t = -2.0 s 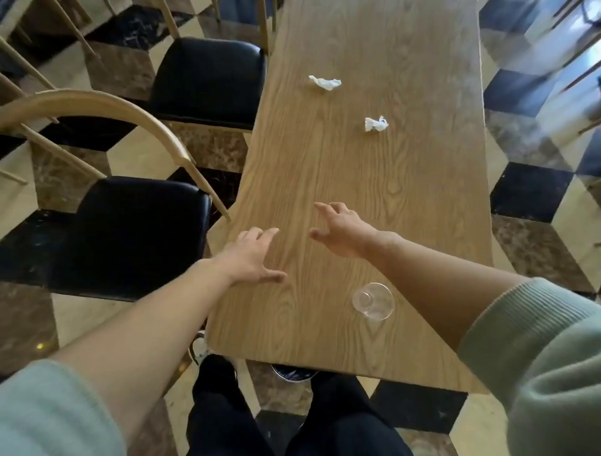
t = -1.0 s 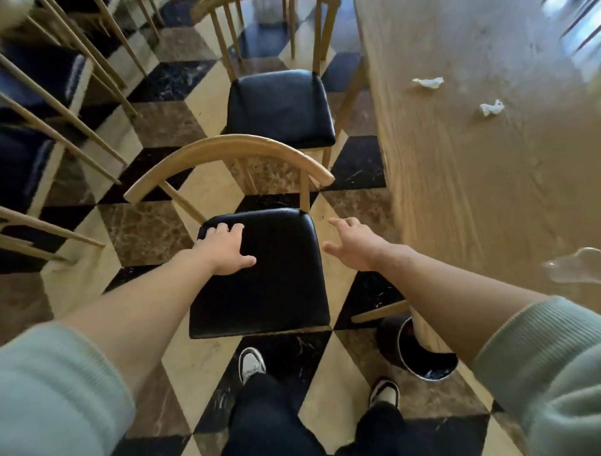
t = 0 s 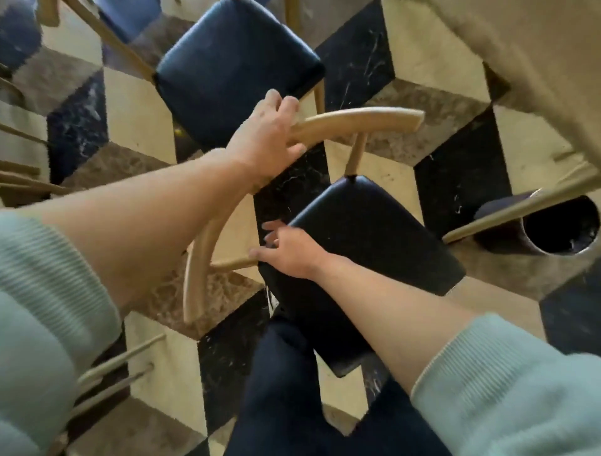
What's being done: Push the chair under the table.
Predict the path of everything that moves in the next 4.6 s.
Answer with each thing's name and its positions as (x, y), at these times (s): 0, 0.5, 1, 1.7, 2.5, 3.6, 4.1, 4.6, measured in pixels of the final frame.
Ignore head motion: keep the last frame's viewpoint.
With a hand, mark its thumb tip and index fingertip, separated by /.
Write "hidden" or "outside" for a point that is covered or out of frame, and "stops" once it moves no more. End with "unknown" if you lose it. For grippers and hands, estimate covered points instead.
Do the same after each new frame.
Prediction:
wooden chair with black seat: (347, 240) (330, 229) (359, 172) (436, 163) (471, 168) stops
wooden chair with black seat: (230, 70) (230, 70) (230, 70) (230, 70) (230, 70) (236, 59) (269, 49) (319, 31)
left hand: (306, 147)/(299, 111) (274, 130)/(279, 115) (269, 122)/(253, 107) (435, 123)/(383, 129) (268, 87)/(261, 101) outside outside outside
right hand: (249, 251)/(265, 231) (171, 257)/(198, 232) (297, 271)/(293, 247) (523, 253)/(512, 247) (356, 66)/(356, 53) outside outside (268, 10)/outside

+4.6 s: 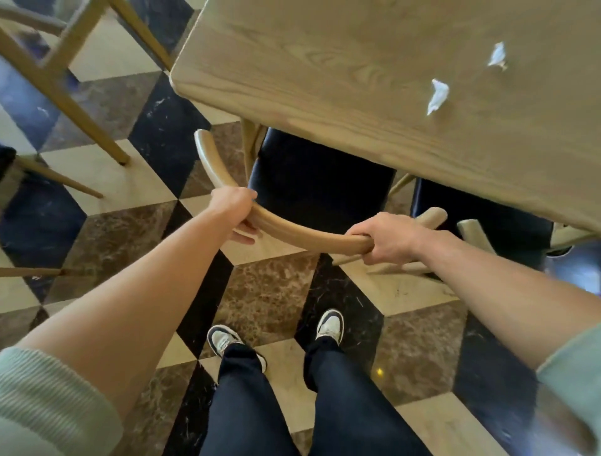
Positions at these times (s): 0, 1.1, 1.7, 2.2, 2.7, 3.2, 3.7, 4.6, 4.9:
wooden chair with black seat: (315, 193) (364, 189) (364, 189) (364, 189) (364, 189) (364, 189) (364, 189) (364, 189) hidden
wooden chair with black seat: (11, 174) (11, 174) (11, 174) (11, 185) (19, 188) (21, 141) (2, 103) (48, 93) (186, 119)
left hand: (252, 198)/(245, 203) outside outside outside outside outside outside outside outside
right hand: (365, 262)/(347, 247) outside outside outside outside outside outside outside outside

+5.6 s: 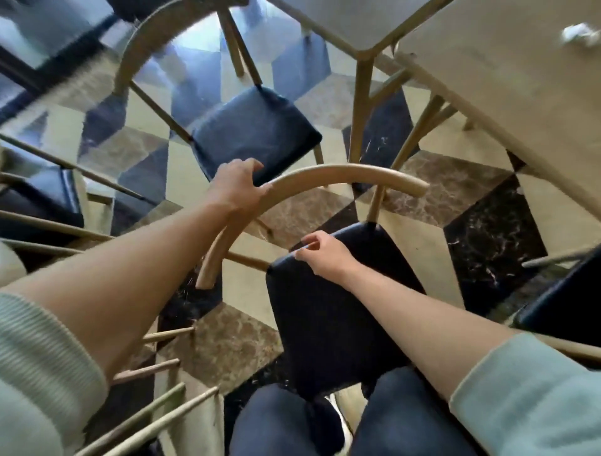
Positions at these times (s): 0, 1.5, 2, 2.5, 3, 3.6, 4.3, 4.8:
wooden chair with black seat: (324, 287) (451, 204) (429, 181) stops
wooden chair with black seat: (244, 122) (244, 122) (244, 122) (244, 122) (248, 154) (258, 144) (264, 79) (285, 79)
left hand: (274, 184)/(261, 166) (391, 166)/(381, 173) (421, 166)/(383, 190) (231, 100)/(217, 100) (158, 9)/(154, 3) (198, 9)/(196, 13) outside/(175, 3) (221, 11)/(209, 38)
right hand: (293, 252)/(301, 241) (451, 275)/(445, 259) (473, 249)/(469, 223) (270, 120)/(271, 117) (180, 49)/(186, 53) (129, 40)/(154, 63) (159, 43)/(179, 54) (224, 53)/(249, 67)

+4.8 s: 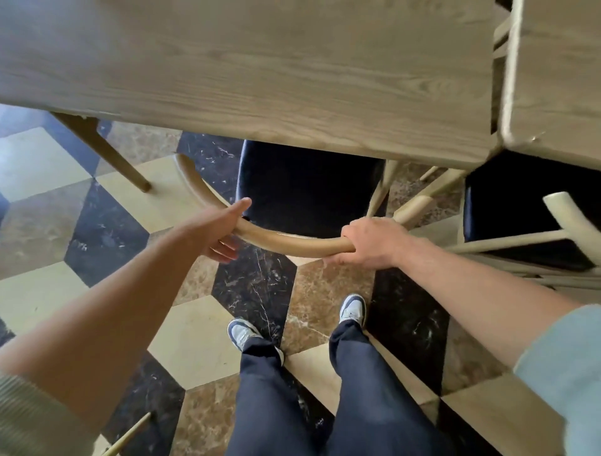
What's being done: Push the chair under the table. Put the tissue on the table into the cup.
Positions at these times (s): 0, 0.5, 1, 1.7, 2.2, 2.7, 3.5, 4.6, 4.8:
wooden chair with black seat: (305, 197) (296, 209) stops
left hand: (250, 200)/(243, 237) (235, 207)/(228, 233) outside outside outside outside outside outside outside
right hand: (323, 260)/(353, 248) (339, 254)/(334, 236) (30, 162)/(42, 149) outside outside outside outside outside outside

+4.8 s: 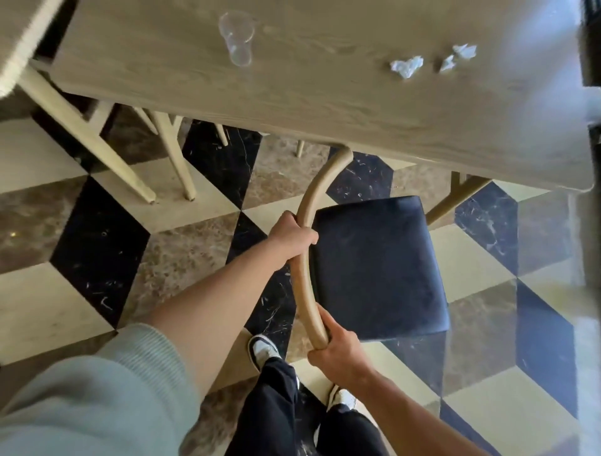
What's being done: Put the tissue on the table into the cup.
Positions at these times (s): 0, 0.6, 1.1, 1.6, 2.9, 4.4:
wooden chair with black seat: (366, 268) (383, 218) (426, 216) (401, 216) stops
clear plastic cup: (238, 38) (238, 38) (238, 38) (238, 38) (391, 13) outside
large crumpled white tissue: (407, 67) (407, 67) (407, 67) (407, 67) (447, 64) hidden
crumpled white tissue: (465, 51) (465, 51) (465, 51) (465, 51) (465, 51) (272, 5)
left hand: (315, 237)/(301, 226) (332, 210)/(316, 210) (400, 224)/(394, 230) (375, 201)/(355, 218) (390, 27)/(390, 3) outside
right hand: (312, 358)/(306, 301) (431, 285)/(417, 278) (507, 256)/(496, 256) (502, 229)/(479, 233) (446, 65)/(449, 65) outside

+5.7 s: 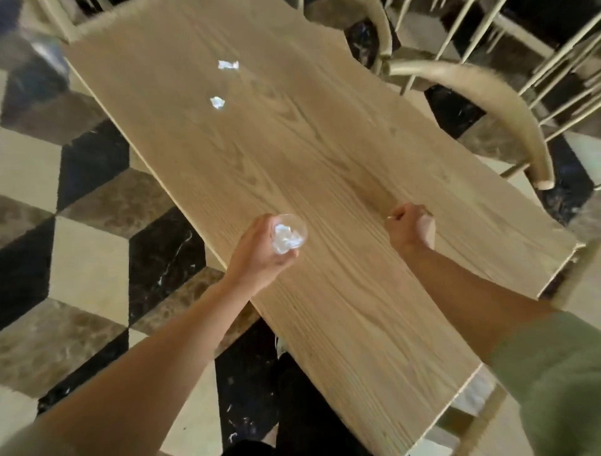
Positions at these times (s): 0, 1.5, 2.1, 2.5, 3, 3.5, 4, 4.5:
clear plastic cup: (286, 235) (142, 20) outside outside outside outside outside outside
crumpled white tissue: (228, 65) outside hidden hidden hidden hidden hidden hidden
small crumpled white tissue: (217, 102) outside hidden hidden hidden hidden hidden hidden
left hand: (297, 249)/(284, 220) (139, 33)/(139, 11) outside outside outside outside outside outside
right hand: (390, 221)/(389, 219) outside outside outside outside outside outside outside

